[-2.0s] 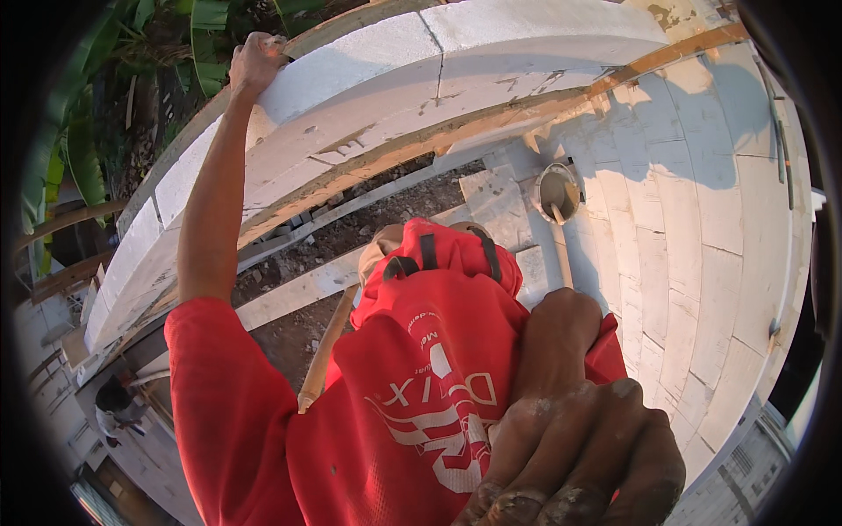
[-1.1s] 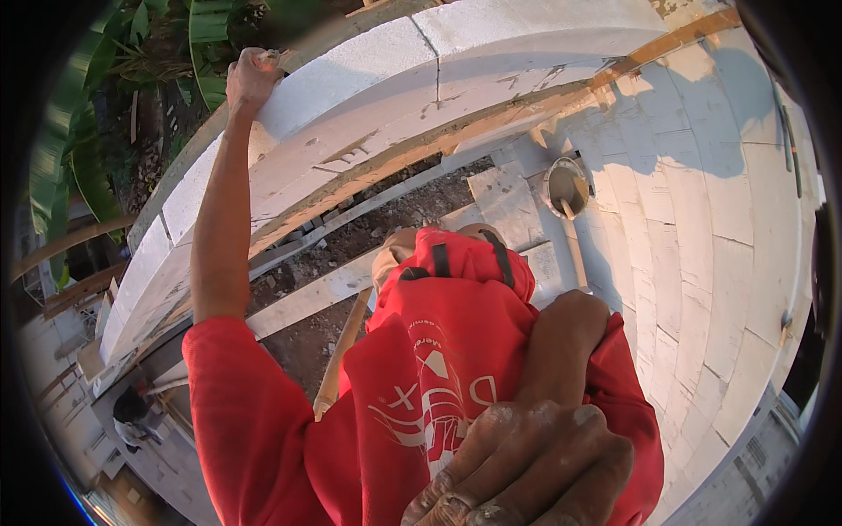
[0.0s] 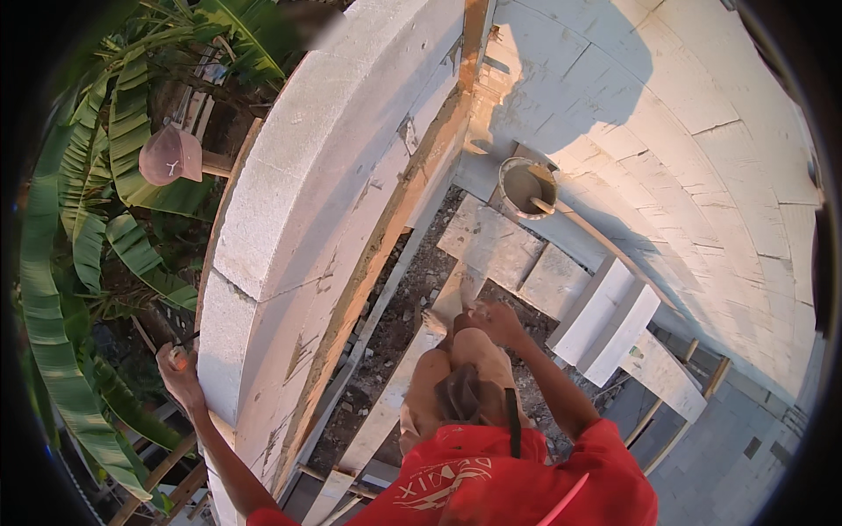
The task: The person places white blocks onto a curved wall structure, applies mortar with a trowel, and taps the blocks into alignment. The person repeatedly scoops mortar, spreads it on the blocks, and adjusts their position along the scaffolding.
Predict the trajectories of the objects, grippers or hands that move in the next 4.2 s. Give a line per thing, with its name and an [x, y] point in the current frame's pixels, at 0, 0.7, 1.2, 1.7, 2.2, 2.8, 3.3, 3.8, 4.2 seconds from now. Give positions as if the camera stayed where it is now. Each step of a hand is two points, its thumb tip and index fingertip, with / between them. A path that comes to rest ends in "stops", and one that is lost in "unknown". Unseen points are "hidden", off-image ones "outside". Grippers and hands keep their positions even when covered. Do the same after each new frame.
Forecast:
mortar trowel with wooden handle: [539, 204] [531, 198] [534, 200] [538, 186] [533, 229] [530, 232] [467, 152] [411, 166] [416, 186]
left hand: [189, 354]/[169, 346] [246, 317]/[225, 306] [292, 298]/[273, 288] [305, 294]/[287, 284] [304, 285]/[287, 274] [288, 298]/[267, 288] [259, 314]/[237, 307] [214, 344]/[194, 340] [186, 362]/[168, 359]
right hand: [471, 314]/[470, 307] [537, 209]/[543, 200] [541, 205]/[546, 197] [557, 213]/[561, 207] [535, 269]/[541, 259] [541, 264]/[537, 266] [474, 188]/[463, 192] [416, 207]/[407, 205] [428, 231]/[410, 232]

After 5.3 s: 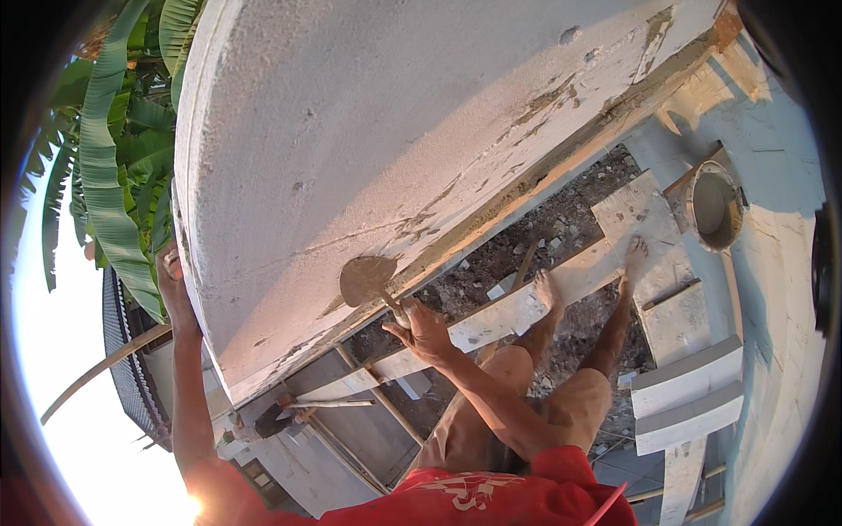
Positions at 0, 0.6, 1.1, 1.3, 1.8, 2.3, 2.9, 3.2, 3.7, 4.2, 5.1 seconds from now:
mortar trowel with wooden handle: [374, 284] [422, 296] [412, 330] [452, 311] [463, 258] [417, 263] [432, 246] [410, 263] [376, 323] [362, 318] [358, 321]
orange tape measure: [172, 263] [176, 261] [204, 236] [202, 231] [214, 428] [461, 447] [487, 441] [502, 441] [521, 439] [474, 465] [464, 452]
left hand: [189, 254]/[181, 245] [192, 255]/[185, 242] [222, 237]/[197, 227] [216, 231]/[193, 223] [211, 418]/[202, 415] [463, 439]/[456, 444] [487, 430]/[483, 437] [499, 431]/[493, 438] [519, 429]/[521, 436] [472, 456]/[475, 461] [462, 444]/[467, 448]
right hand: [386, 322]/[397, 300] [420, 331]/[426, 318] [451, 350]/[452, 326] [488, 338]/[483, 309] [508, 273]/[496, 243] [460, 304]/[467, 266] [482, 281]/[486, 247] [454, 287]/[460, 259] [403, 334]/[402, 313] [379, 329]/[384, 313] [372, 330]/[373, 311]

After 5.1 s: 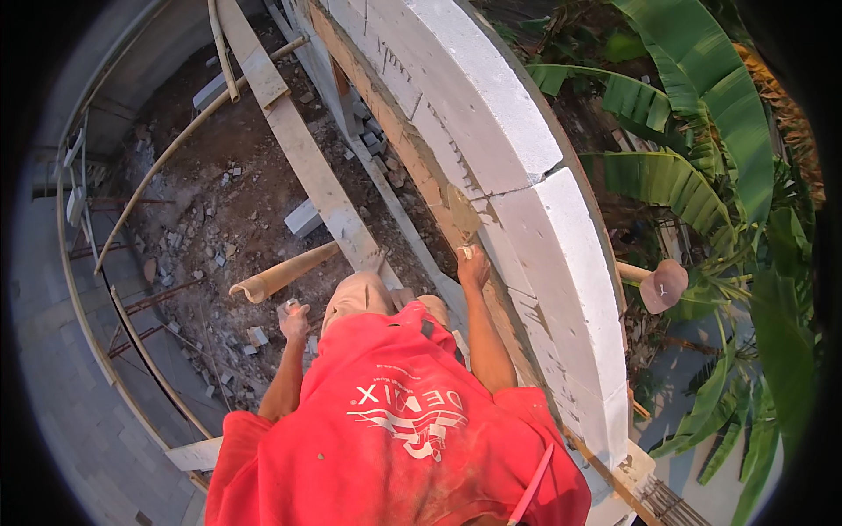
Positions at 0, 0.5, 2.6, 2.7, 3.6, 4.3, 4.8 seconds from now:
mortar trowel with wooden handle: [460, 224] [473, 216] [408, 115] [411, 121] [575, 370] [608, 439] [574, 432]
orange tape measure: [292, 308] [291, 304] [291, 342] [289, 341] [343, 224] [391, 290] [435, 313]
left hand: [308, 308]/[293, 306] [306, 302]/[289, 300] [291, 333]/[278, 335] [291, 331]/[279, 334] [367, 231]/[355, 217] [406, 298]/[392, 271] [447, 327]/[436, 306]
right hand: [460, 249]/[472, 248] [457, 248]/[468, 253] [394, 139]/[404, 146] [398, 146]/[409, 153] [540, 390]/[545, 391] [588, 453]/[583, 441] [558, 452]/[551, 440]

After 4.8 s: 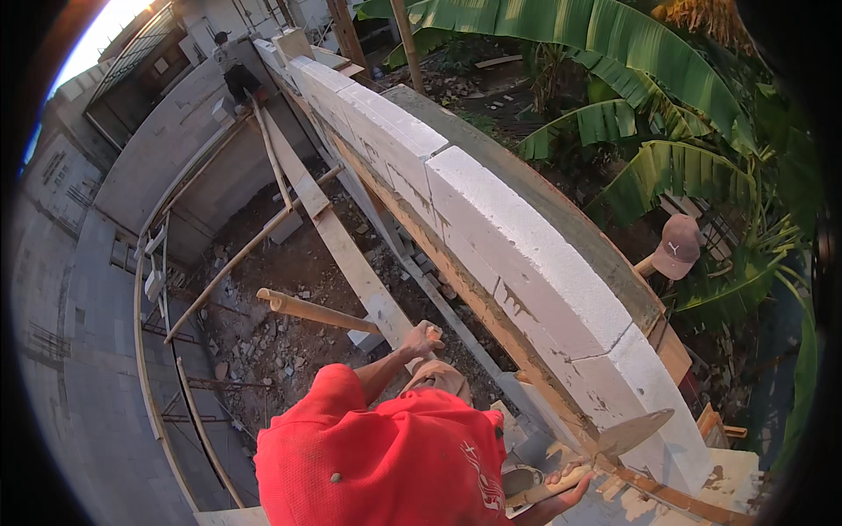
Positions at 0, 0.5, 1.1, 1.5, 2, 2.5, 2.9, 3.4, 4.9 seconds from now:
mortar trowel with wooden handle: [612, 443] [578, 451] [602, 422] [600, 419] [592, 395] [555, 430] [575, 391] [625, 426] [702, 499]
orange tape measure: [430, 334] [514, 343] [538, 331] [534, 336] [532, 336] [530, 337] [530, 332] [527, 332] [475, 367]
left hand: [442, 346]/[433, 330] [510, 348]/[550, 319] [535, 327]/[583, 302] [530, 331]/[579, 306] [529, 331]/[577, 304] [526, 330]/[572, 304] [525, 325]/[574, 303] [524, 324]/[575, 307] [481, 359]/[499, 350]
right hand: [594, 475]/[581, 461] [562, 489]/[544, 476] [581, 453]/[566, 443] [578, 448]/[563, 437] [567, 413]/[580, 417] [518, 447]/[533, 450] [538, 418]/[551, 423] [581, 439]/[590, 447] [680, 506]/[674, 505]

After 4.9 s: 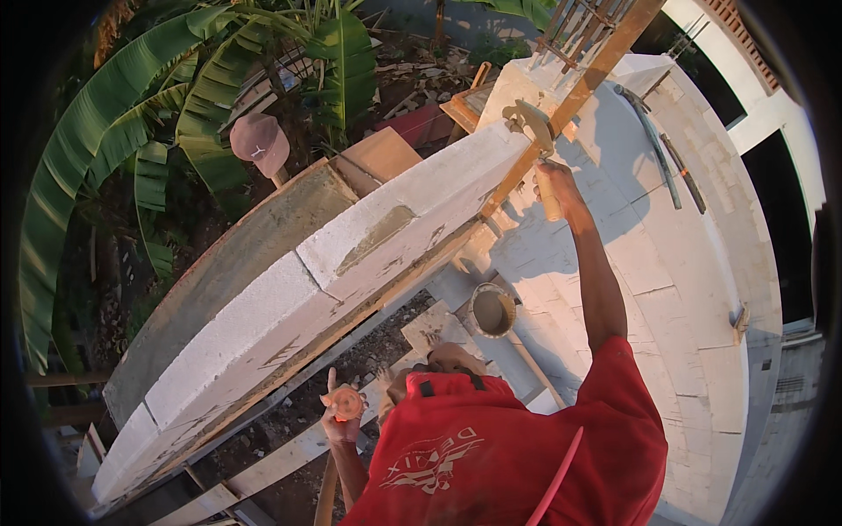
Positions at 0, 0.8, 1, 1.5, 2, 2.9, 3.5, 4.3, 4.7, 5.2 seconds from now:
mortar trowel with wooden handle: [538, 134] [509, 139] [489, 129] [473, 134] [497, 133] [494, 137] [480, 135] [478, 356] [495, 403] [498, 346]
orange tape measure: [345, 402] [324, 412] [324, 407] [311, 408] [311, 407] [305, 426] [311, 421] [325, 397] [341, 378] [375, 387]
left hand: [334, 403]/[331, 371] [313, 410]/[311, 379] [315, 406]/[313, 375] [298, 406]/[298, 377] [296, 404]/[298, 375] [293, 424]/[289, 397] [298, 420]/[296, 394] [321, 388]/[326, 372] [340, 366]/[346, 354] [380, 377]/[373, 372]
right hand: [538, 162]/[535, 168] [503, 153]/[499, 161] [496, 142]/[479, 144] [455, 122]/[452, 126] [494, 120]/[493, 123] [499, 141]/[485, 128] [478, 126]/[464, 127] [465, 376]/[470, 376] [486, 408]/[488, 410] [488, 359]/[488, 370]

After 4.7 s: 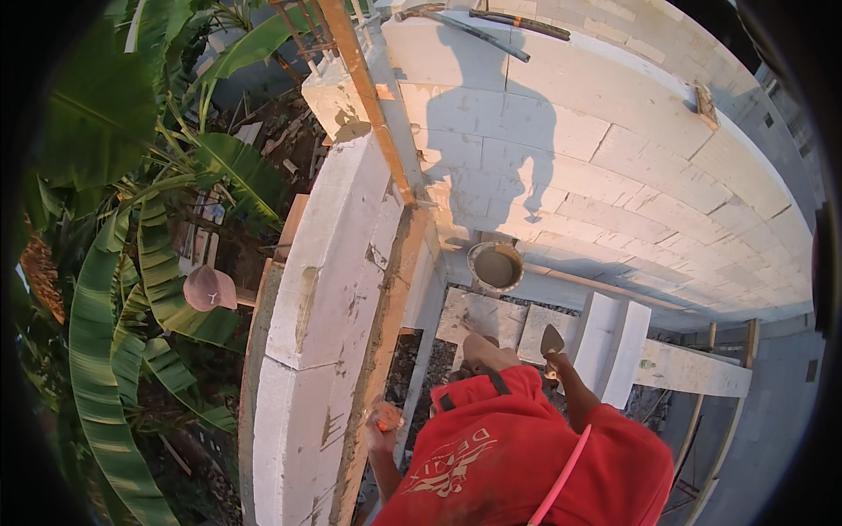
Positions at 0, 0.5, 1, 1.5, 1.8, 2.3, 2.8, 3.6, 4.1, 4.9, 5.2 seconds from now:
mortar trowel with wooden handle: [551, 343] [520, 292] [504, 279] [501, 282] [501, 282] [501, 282] [501, 282] [501, 282] hidden hidden hidden
orange tape measure: [385, 418] [422, 406] [454, 340] [462, 338] [461, 329] [461, 329] [461, 329] [461, 329] hidden hidden hidden
left hand: [376, 410]/[379, 396] [421, 395]/[417, 394] [463, 342]/[450, 338] [472, 343]/[452, 338] [469, 315]/[461, 316] [401, 171]/[393, 168] [361, 117]/[355, 110] [369, 134]/[370, 127] [395, 146]/[393, 142] [368, 125]/[361, 122] [381, 129]/[381, 129]
right hand: [543, 354]/[547, 354] [517, 310]/[525, 319] [509, 290]/[508, 295] [522, 301]/[521, 302] [502, 282]/[503, 288] [422, 170]/[423, 168] [398, 108]/[399, 104] [389, 140]/[387, 129] [388, 136]/[387, 141] [382, 106]/[375, 103] [394, 111]/[391, 122]

